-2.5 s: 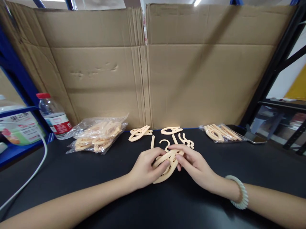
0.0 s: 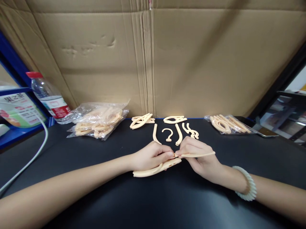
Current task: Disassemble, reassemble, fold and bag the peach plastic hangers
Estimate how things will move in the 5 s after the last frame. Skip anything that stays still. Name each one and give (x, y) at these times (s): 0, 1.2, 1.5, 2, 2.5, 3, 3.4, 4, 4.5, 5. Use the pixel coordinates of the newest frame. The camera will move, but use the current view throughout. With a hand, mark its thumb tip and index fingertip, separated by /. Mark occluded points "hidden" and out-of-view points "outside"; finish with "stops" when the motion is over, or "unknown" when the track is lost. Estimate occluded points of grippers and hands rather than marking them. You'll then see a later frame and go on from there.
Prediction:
peach folding plastic hanger: (157, 168) (152, 152) (152, 152) (154, 151) (163, 156) (161, 149) (161, 146) (161, 146) (159, 145) (158, 143)
short peach hanger end piece: (197, 155) (194, 115) (194, 129) (196, 131) stops
curved peach hanger arm: hidden hidden hidden hidden hidden (177, 155) (183, 148) (190, 142) (195, 135) (185, 134)
left hand: (176, 154)/(169, 167) (171, 140)/(172, 147) (170, 140)/(173, 145) (169, 141)/(172, 139) (166, 132)/(174, 139) (167, 135)/(166, 141) (167, 137)/(166, 140) (168, 135)/(165, 141) (163, 133)/(163, 138) (162, 131)/(162, 137)
right hand: (182, 150)/(178, 160) (195, 123)/(191, 117) (191, 129)/(185, 125) (180, 154)/(170, 153) (173, 166)/(169, 166) (178, 155)/(176, 161) (174, 156)/(177, 160) (179, 155)/(178, 162) (182, 143)/(181, 147) (183, 141)/(180, 143)

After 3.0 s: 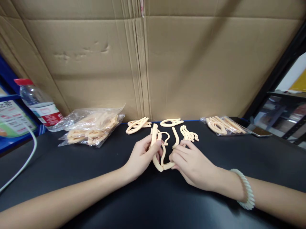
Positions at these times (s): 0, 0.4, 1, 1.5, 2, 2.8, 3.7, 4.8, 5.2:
peach folding plastic hanger: (158, 155) (158, 152) (158, 151) (156, 150) (155, 148) (155, 149) (161, 152) (159, 147) (164, 151)
curved peach hanger arm: (174, 161) (180, 153) (186, 147) (191, 139) (182, 138) (177, 136) stops
short peach hanger end piece: hidden hidden hidden hidden hidden hidden hidden (180, 157) (192, 163)
peach hanger hook: hidden hidden hidden hidden hidden hidden hidden (170, 189) (169, 200)
left hand: (163, 140)/(163, 146) (163, 142)/(163, 144) (164, 140)/(162, 146) (160, 137)/(160, 143) (158, 136)/(159, 142) (158, 136)/(159, 142) (168, 142)/(165, 150) (164, 147)/(166, 139) (166, 152)/(170, 142)
right hand: (176, 160)/(174, 166) (172, 161)/(174, 165) (176, 160)/(175, 167) (179, 148)/(178, 151) (180, 145)/(177, 147) (182, 145)/(173, 147) (177, 163)/(166, 165) (175, 148)/(169, 144) (176, 143)/(179, 154)

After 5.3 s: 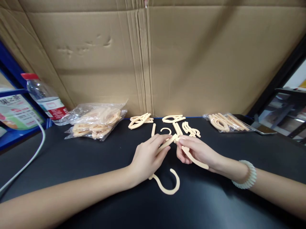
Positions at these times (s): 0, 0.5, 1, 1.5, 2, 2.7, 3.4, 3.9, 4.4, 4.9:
peach folding plastic hanger: (165, 146) (169, 148) (168, 150) (168, 148) (151, 157) (153, 152) (138, 154) (146, 153) (143, 156) (144, 153)
short peach hanger end piece: (193, 158) (198, 161) (196, 165) (183, 158) (195, 125) (193, 129) (196, 132) stops
peach hanger hook: (169, 188) (163, 182) (161, 184) (159, 181) hidden hidden (164, 143) (167, 148) stops
left hand: (167, 147)/(172, 139) (169, 150)/(169, 147) (169, 153)/(162, 155) (166, 147)/(162, 156) (163, 136)/(163, 146) (159, 131)/(159, 141) (136, 131)/(136, 138) (153, 163)/(157, 163) (151, 162)/(151, 171) (149, 162)/(153, 170)
right hand: (177, 138)/(181, 149) (177, 146)/(184, 157) (175, 152)/(183, 163) (174, 154)/(188, 165) (196, 123)/(186, 122) (191, 131)/(181, 127) (151, 172)/(156, 166) (156, 166)/(164, 166) (156, 171)/(162, 169) (158, 170)/(164, 171)

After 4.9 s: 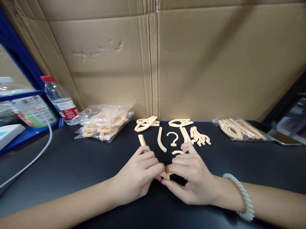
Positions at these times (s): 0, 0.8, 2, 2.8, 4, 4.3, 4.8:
peach folding plastic hanger: (151, 158) (154, 139) (159, 137) stops
curved peach hanger arm: (187, 135) (187, 135) hidden hidden (193, 137) stops
peach hanger hook: (176, 156) (170, 157) (173, 138) (174, 139) stops
left hand: (155, 169)/(160, 177) (151, 147)/(159, 149) (159, 165)/(172, 158) (159, 166)/(174, 159) (158, 164)/(170, 155) (157, 163)/(168, 151) (156, 163)/(170, 153)
right hand: (165, 178)/(171, 180) (165, 167)/(165, 167) (172, 145)/(172, 146) (173, 147)/(173, 148) (187, 149)/(183, 143) (189, 150)/(184, 147) (187, 124)/(181, 119)

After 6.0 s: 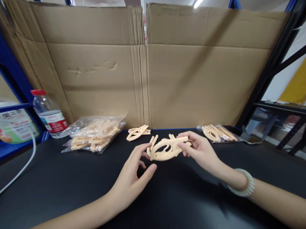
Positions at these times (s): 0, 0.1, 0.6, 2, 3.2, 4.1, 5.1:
peach folding plastic hanger: (168, 148) (165, 163) (157, 162) (148, 195) (144, 187) (144, 172) (140, 183)
short peach hanger end piece: hidden hidden hidden (184, 161) (194, 179) (191, 138) (189, 142)
left hand: (153, 163)/(155, 145) (159, 168)/(160, 152) (151, 162)/(155, 165) (162, 171)/(162, 183) (163, 163)/(160, 178) (151, 151)/(155, 149) (148, 147)/(152, 153)
right hand: (178, 143)/(177, 139) (174, 156)/(173, 151) (172, 159)/(172, 163) (169, 167)/(167, 171) (177, 167)/(170, 174) (187, 137)/(185, 135) (163, 177)/(167, 182)

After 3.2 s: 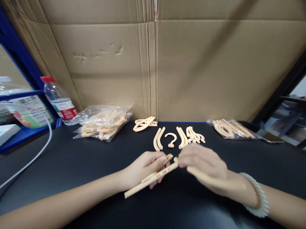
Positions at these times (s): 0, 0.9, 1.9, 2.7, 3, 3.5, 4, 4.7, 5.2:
peach folding plastic hanger: (151, 179) (150, 164) (147, 174) (162, 156) (160, 158) (155, 153) (155, 152) (156, 152) (161, 161)
short peach hanger end piece: (210, 178) (202, 132) (202, 137) stops
curved peach hanger arm: hidden hidden (188, 158) (190, 158) (189, 156) (193, 140) (185, 137) (185, 136) (186, 135)
left hand: (171, 156)/(168, 171) (158, 142)/(163, 141) (155, 138)/(159, 144) (159, 146)/(162, 152) (164, 150)/(161, 161) (159, 144)/(156, 155) (159, 144)/(157, 154) (161, 144)/(159, 153) (166, 151)/(164, 155)
right hand: (187, 162)/(179, 168) (197, 131)/(194, 129) (171, 170)/(174, 175) (172, 166)/(176, 172) (173, 165)/(177, 173) (181, 151)/(177, 152) (181, 146)/(177, 147) (180, 146)/(178, 145) (176, 171)/(170, 172)

